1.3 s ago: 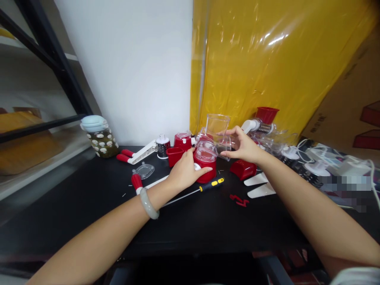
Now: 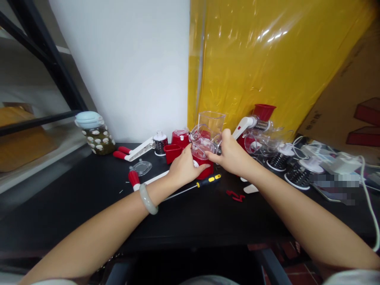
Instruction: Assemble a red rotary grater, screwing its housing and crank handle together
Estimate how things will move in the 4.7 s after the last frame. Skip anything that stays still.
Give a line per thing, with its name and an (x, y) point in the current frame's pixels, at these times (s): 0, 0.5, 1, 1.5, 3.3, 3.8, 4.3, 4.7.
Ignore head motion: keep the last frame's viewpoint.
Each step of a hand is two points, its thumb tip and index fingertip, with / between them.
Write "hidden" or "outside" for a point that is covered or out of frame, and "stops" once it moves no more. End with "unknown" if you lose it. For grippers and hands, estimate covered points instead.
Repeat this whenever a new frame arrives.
white crank handle with red grip: (148, 181) (148, 181) (148, 181) (148, 181) (192, 135) (186, 134) stops
steel grater drum with white ends: (300, 174) (300, 174) (300, 174) (300, 174) (300, 174) (300, 174) (321, 157) (245, 143)
left hand: (209, 165)/(198, 145) (208, 165)/(196, 143) (208, 166)/(195, 145) (190, 178)/(187, 154) (189, 146)/(183, 130) (183, 139)/(180, 138) (182, 139)/(178, 139) (183, 141)/(179, 142)
right hand: (207, 152)/(219, 142) (205, 151)/(217, 143) (203, 153)/(216, 141) (211, 171)/(227, 138) (268, 154)/(260, 149) unknown

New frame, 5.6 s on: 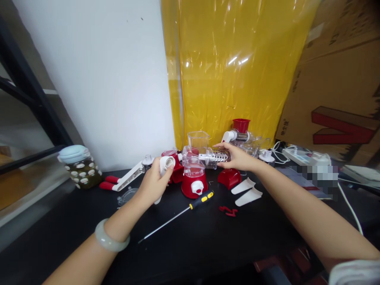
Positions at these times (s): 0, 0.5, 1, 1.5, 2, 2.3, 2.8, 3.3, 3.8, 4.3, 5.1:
white crank handle with red grip: (165, 169) (168, 170) (168, 172) (168, 172) (169, 171) (173, 180) (171, 179) (161, 171) (167, 169) (171, 166) (175, 162)
steel grater drum with white ends: (219, 157) (207, 159) (204, 158) (204, 159) (202, 159) (202, 160) (199, 159) stops
left hand: (173, 166)/(169, 165) (174, 167)/(169, 155) (174, 167)/(171, 161) (174, 168)/(171, 160) (175, 168)/(172, 156) (176, 168)/(176, 159) (173, 166)/(174, 158) (168, 162)/(162, 154) (170, 164)/(167, 152) (175, 164)/(174, 152) (180, 162)/(179, 151)
right hand: (219, 165)/(214, 148) (218, 148)/(214, 148) (216, 153)/(211, 148) (215, 154)/(217, 159) (214, 155)/(217, 159) (213, 155)/(216, 160) (212, 153)/(210, 160) (205, 161)/(205, 158) stops

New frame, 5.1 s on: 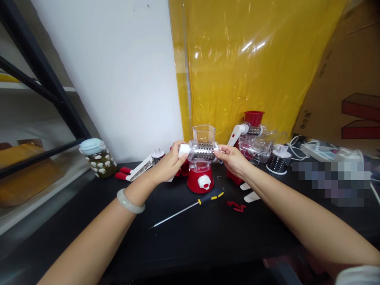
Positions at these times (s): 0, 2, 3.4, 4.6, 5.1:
right hand: (213, 153)/(211, 150) (220, 153)/(218, 152) (212, 148)/(215, 151) (214, 144)/(212, 148) (212, 143)/(213, 150)

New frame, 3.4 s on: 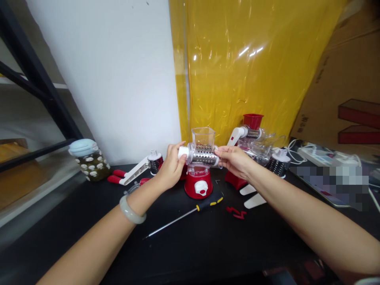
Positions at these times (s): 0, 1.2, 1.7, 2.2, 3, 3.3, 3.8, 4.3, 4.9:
white crank handle with red grip: (183, 155) (182, 155) (182, 155) (180, 156) (175, 162) (175, 163) (175, 163) (178, 159) (180, 155)
left hand: (185, 155)/(185, 143) (183, 154)/(185, 144) (184, 154)/(186, 145) (183, 154)/(185, 145) (176, 150)/(181, 143) (177, 150)/(182, 143) (173, 148)/(178, 141) (178, 154)/(181, 143) (183, 157)/(185, 145)
right hand: (213, 152)/(215, 155) (214, 147)/(212, 151) (212, 146)/(213, 153) (212, 147)/(209, 150) (218, 150)/(220, 152) stops

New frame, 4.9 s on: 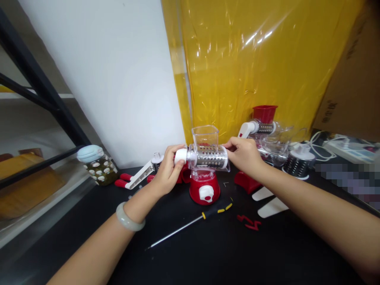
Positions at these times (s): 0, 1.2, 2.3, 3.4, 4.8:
right hand: (223, 147)/(225, 151) (225, 147)/(226, 151) (223, 148)/(223, 154) (214, 147)/(210, 140) (219, 155)/(219, 149)

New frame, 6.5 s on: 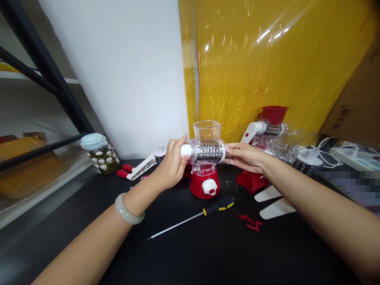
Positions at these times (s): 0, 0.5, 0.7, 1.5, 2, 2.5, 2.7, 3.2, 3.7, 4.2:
white crank handle with red grip: (186, 152) (158, 169) (151, 174) (157, 177) (160, 168) (154, 176) (155, 177) (154, 175) (149, 183) (157, 176)
black and yellow screwdriver: (201, 214) (201, 214) (201, 214) (201, 214) (201, 214) (201, 214) (201, 216) (203, 211) (230, 168) (227, 177)
left hand: (189, 158)/(189, 136) (157, 150)/(162, 135) (145, 148)/(157, 141) (153, 164)/(164, 151) (169, 175)/(164, 151) (164, 167)/(161, 148) (166, 169)/(163, 150) (167, 171)/(165, 155) (166, 172)/(165, 155) (167, 174)/(169, 159)
right hand: (223, 151)/(218, 150) (225, 151)/(218, 149) (225, 149)/(219, 149) (227, 140)/(230, 144) (238, 151)/(243, 146) (213, 226)/(210, 214) (218, 216)/(217, 214) (217, 213)/(216, 207) (245, 181)/(238, 170) (244, 186)/(238, 179)

